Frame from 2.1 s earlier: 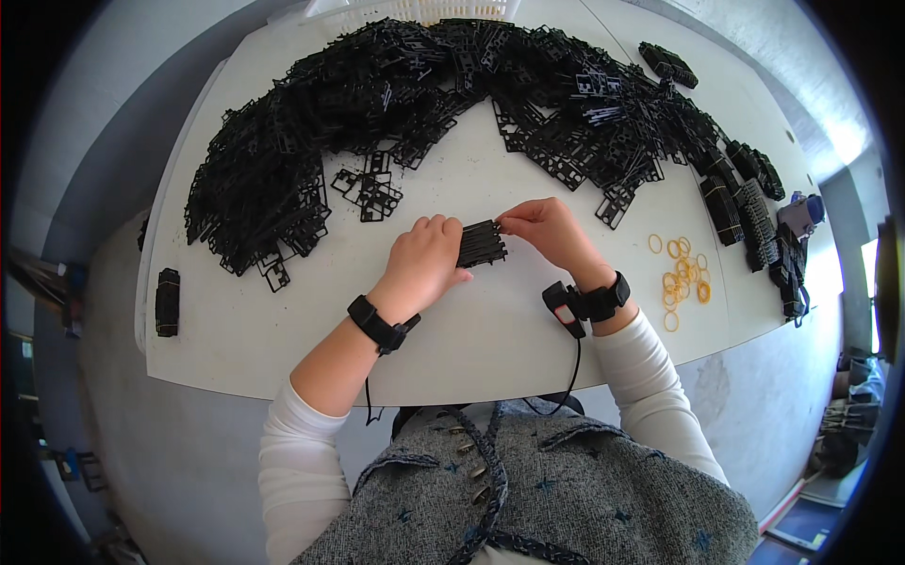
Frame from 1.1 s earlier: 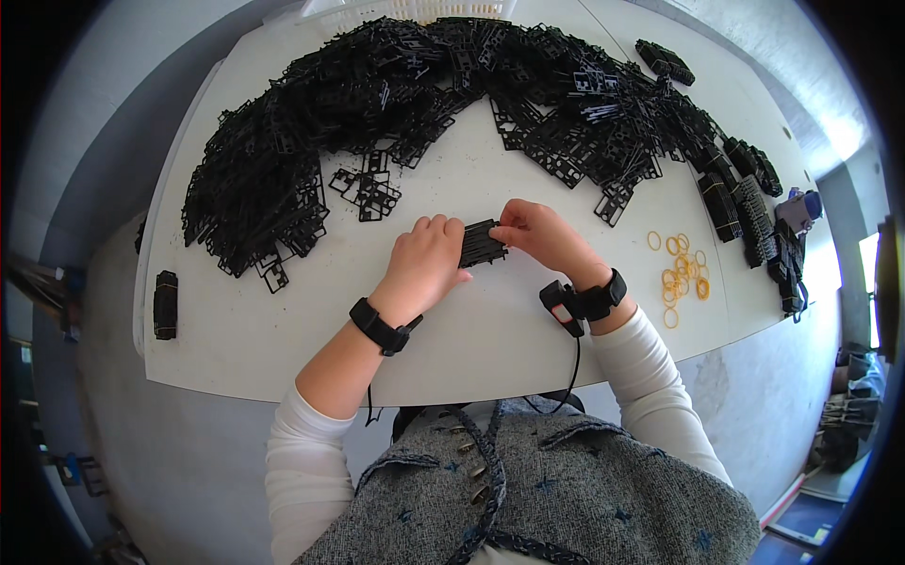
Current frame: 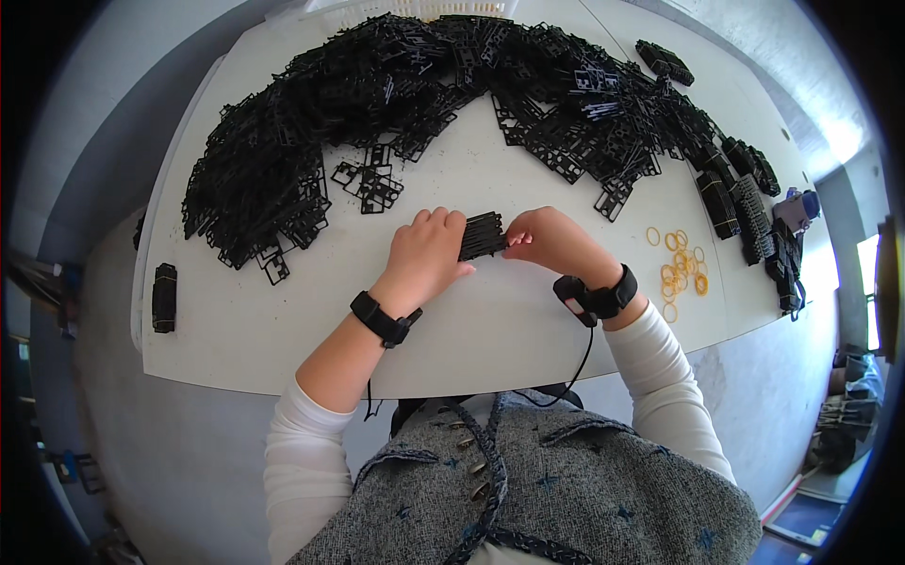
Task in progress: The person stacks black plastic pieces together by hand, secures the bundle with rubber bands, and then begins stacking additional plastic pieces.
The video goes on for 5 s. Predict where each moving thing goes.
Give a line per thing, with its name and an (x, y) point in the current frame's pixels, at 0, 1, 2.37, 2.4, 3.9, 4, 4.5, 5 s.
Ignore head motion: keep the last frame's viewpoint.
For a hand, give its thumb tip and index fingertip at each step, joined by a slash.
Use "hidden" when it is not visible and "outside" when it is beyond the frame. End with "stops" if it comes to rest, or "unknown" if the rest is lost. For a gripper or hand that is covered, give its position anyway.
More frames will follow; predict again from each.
stack of black plastic frames: (468, 239) (452, 242) (479, 235) (473, 231) (456, 227) (456, 228) (460, 227) (442, 214)
yellow rubber band: (653, 236) (653, 236) (653, 236) (653, 236) (653, 236) (657, 238) (606, 196) (486, 177)
left hand: (464, 268)/(453, 232) (443, 269)/(429, 231) (501, 244)/(484, 218) (493, 232)/(484, 219) (429, 192)/(479, 217) (431, 192)/(480, 218) (434, 192)/(482, 219) (410, 183)/(470, 188)
right hand: (505, 253)/(515, 244) (485, 250)/(480, 227) (558, 219)/(548, 158) (580, 213)/(574, 160) (672, 231)/(674, 232) (669, 239)/(672, 240) (621, 202)/(615, 201) (503, 170)/(503, 173)

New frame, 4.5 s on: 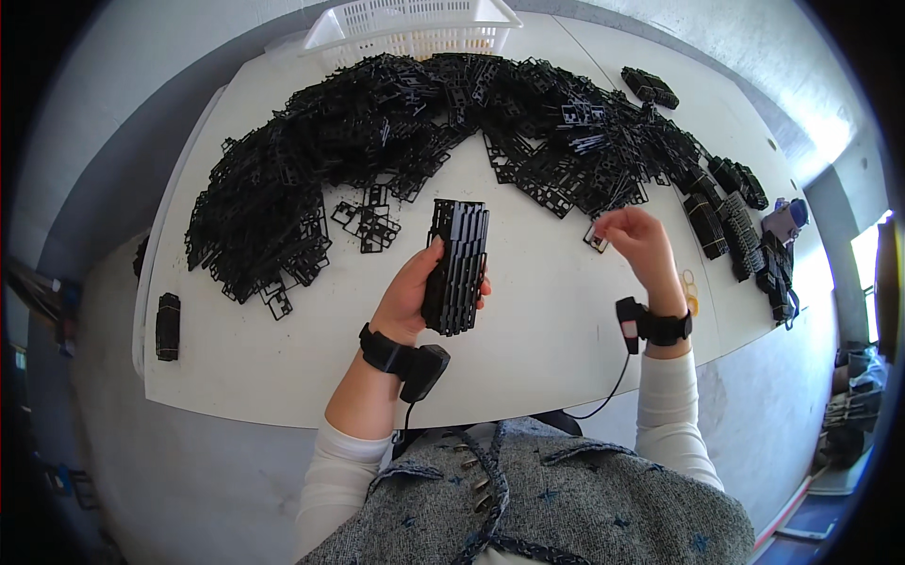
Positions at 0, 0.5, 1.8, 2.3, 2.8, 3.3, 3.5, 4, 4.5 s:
stack of black plastic frames: (457, 266) (440, 253) (435, 254) (445, 260) (467, 270) (473, 268) (465, 263) (424, 248) (446, 254)
yellow rubber band: (594, 230) (481, 220) (476, 254) (482, 249) (497, 216) (478, 254) (470, 252) (451, 226) (462, 214)
left hand: (432, 233)/(477, 257) (409, 224)/(465, 227) (406, 231)/(456, 243) (421, 235)/(469, 243) (480, 267)/(473, 251) (487, 280)/(475, 249) (471, 263)/(466, 241) (400, 230)/(442, 235) (430, 242)/(459, 237)
right hand: (610, 233)/(604, 233) (496, 210)/(496, 213) (503, 256)/(494, 261) (486, 266)/(482, 255) (502, 257)/(490, 203) (495, 282)/(477, 230) (499, 269)/(482, 222) (524, 229)/(537, 243) (560, 181)/(524, 157)

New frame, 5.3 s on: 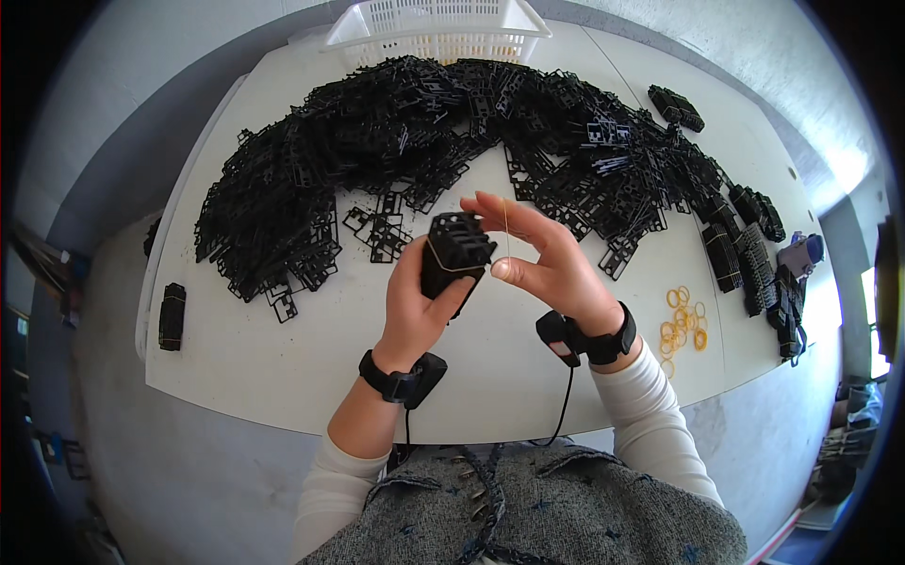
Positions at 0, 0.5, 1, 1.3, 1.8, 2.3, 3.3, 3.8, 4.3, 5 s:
stack of black plastic frames: (455, 261) (480, 283) (451, 272) (453, 275) (419, 248) (476, 241) (500, 267) (468, 270) (461, 270) (452, 273)
yellow rubber band: (467, 267) (482, 276) (454, 254) (453, 246) (385, 224) (436, 246) (472, 303) (468, 317) (464, 313) (453, 320)
yellow rubber band: hidden hidden hidden hidden hidden hidden hidden hidden (674, 294) (515, 252)
left hand: (465, 275)/(443, 239) (486, 306)/(476, 268) (461, 268)/(459, 253) (443, 251)/(469, 250) (374, 243)/(424, 216) (383, 238)/(427, 220) (463, 271)/(463, 238) (487, 284)/(478, 263) (482, 273)/(473, 263) (449, 273)/(487, 257)
right hand: (490, 273)/(481, 193) (497, 297)/(488, 246) (500, 240)/(497, 234) (492, 256)/(485, 245) (456, 284)/(454, 229) (516, 262)/(491, 200) (511, 225)/(505, 212) (654, 269)/(664, 261) (674, 293)/(681, 291) (521, 242)/(518, 230)

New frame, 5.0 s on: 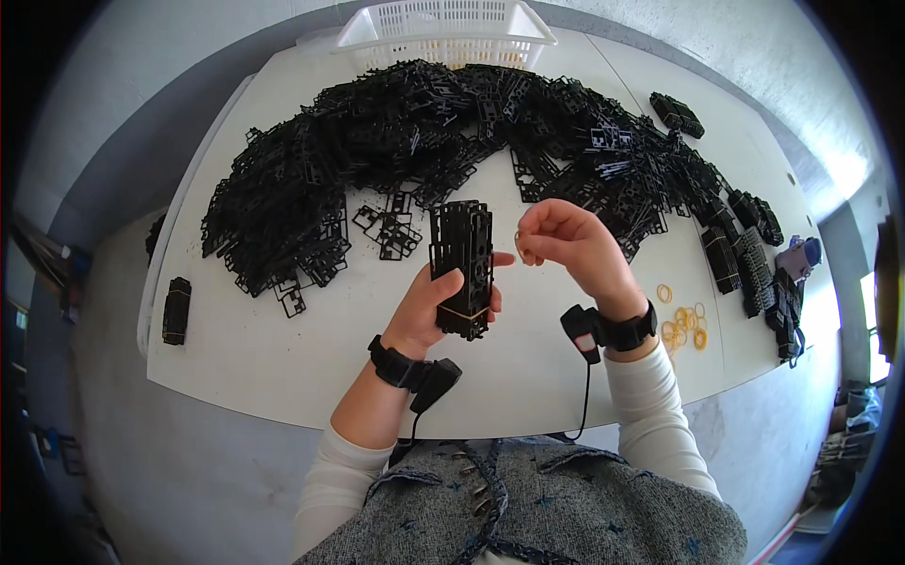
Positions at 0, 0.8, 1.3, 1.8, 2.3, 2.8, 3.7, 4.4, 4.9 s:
stack of black plastic frames: (462, 268) (464, 270) (465, 273) (478, 281) (482, 281) (482, 284) (502, 277) (503, 289) (497, 276)
yellow rubber band: (523, 249) (507, 258) (506, 254) (537, 220) (517, 237) (524, 242) (524, 250) (510, 278) (492, 276)
yellow rubber band: (525, 253) (507, 262) (503, 261) hidden hidden hidden (470, 239) stops
left hand: (461, 267)/(495, 254) (452, 270)/(491, 257) (449, 275)/(495, 260) (481, 284)/(506, 261) (493, 282)/(502, 265) (492, 280)/(493, 276) (508, 312)/(495, 265) (506, 318)/(494, 272) (504, 314)/(496, 259)
right hand: (528, 239)/(526, 227) (508, 247)/(502, 242) (512, 245)/(505, 240) (541, 216)/(536, 210) (520, 239)/(512, 230) (523, 232)/(515, 222) (519, 285)/(525, 222) (512, 310)/(512, 241) (522, 293)/(518, 243)

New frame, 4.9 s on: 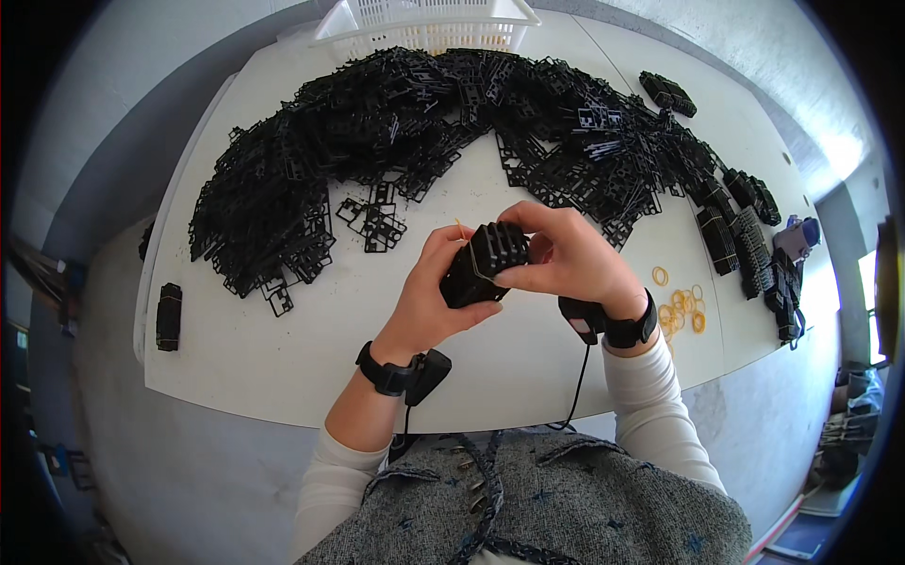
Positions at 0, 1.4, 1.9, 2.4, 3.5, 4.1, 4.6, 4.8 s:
stack of black plastic frames: (482, 266) (421, 250) (460, 261) (462, 264) (489, 282) (494, 278) (457, 276) (460, 266)
yellow rubber band: hidden (442, 302) (461, 312) (479, 321) hidden hidden (453, 333) (464, 319)
yellow rubber band: (477, 266) (438, 218) (479, 253) (485, 260) (487, 276) (488, 278) (452, 258) (459, 254)
yellow rubber band: (460, 227) hidden hidden hidden hidden (475, 245) hidden hidden
left hand: (492, 304)/(481, 247) (441, 270)/(440, 235) (485, 294)/(462, 241) (490, 300)/(469, 244) (500, 312)/(484, 257) (499, 315)/(488, 258) (468, 299)/(480, 261) (479, 290)/(476, 252)
right hand: (509, 283)/(502, 230) (586, 184)/(544, 166) (509, 212)/(499, 170) (508, 238)/(505, 184) (495, 307)/(487, 246) (522, 290)/(508, 245) (490, 252)/(468, 239) (478, 264)/(464, 234)

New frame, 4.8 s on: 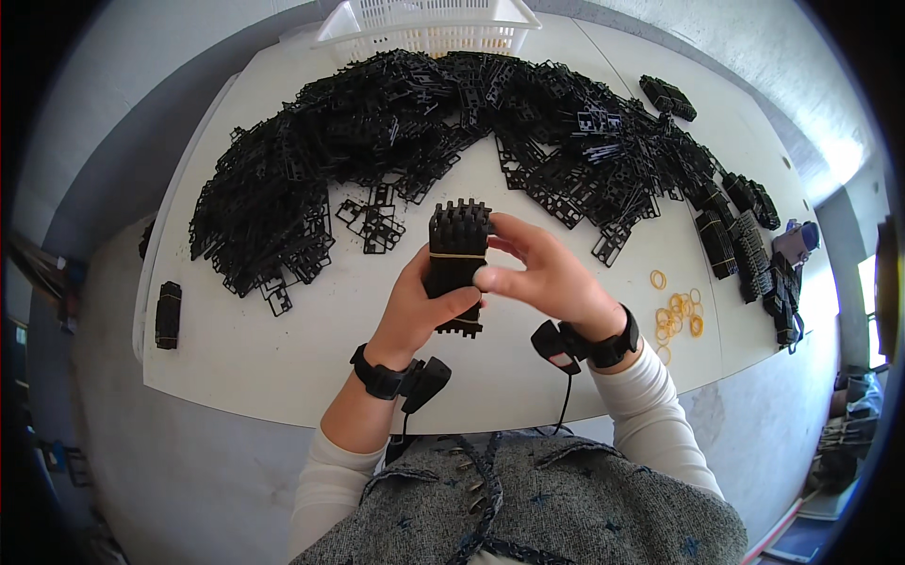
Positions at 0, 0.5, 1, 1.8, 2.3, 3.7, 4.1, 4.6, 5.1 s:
stack of black plastic frames: (458, 267) (431, 263) (428, 249) (438, 253) (462, 260) (458, 270) (469, 296) (471, 263) (469, 254)
yellow rubber band: (461, 321) (442, 314) (438, 282) (443, 286) (475, 301) (465, 317) (464, 347) hidden hidden
yellow rubber band: (457, 256) (420, 231) (412, 208) (432, 212) (459, 229) (455, 252) (464, 274) (454, 256) (450, 247)
left hand: (476, 291)/(474, 253) (426, 274)/(469, 242) (399, 231)/(446, 228) (418, 230)/(459, 239) (457, 253)/(475, 245) (421, 239)/(470, 236) (429, 243)/(498, 263) (490, 281)/(462, 229) (485, 279)/(455, 217)
right hand: (475, 266)/(462, 235) (479, 250)/(463, 234) (494, 243)/(491, 233) (473, 286)/(478, 276) (479, 240)/(477, 191) (471, 241)/(466, 193) (483, 261)/(450, 218) (477, 253)/(467, 201) (468, 275)/(458, 201)

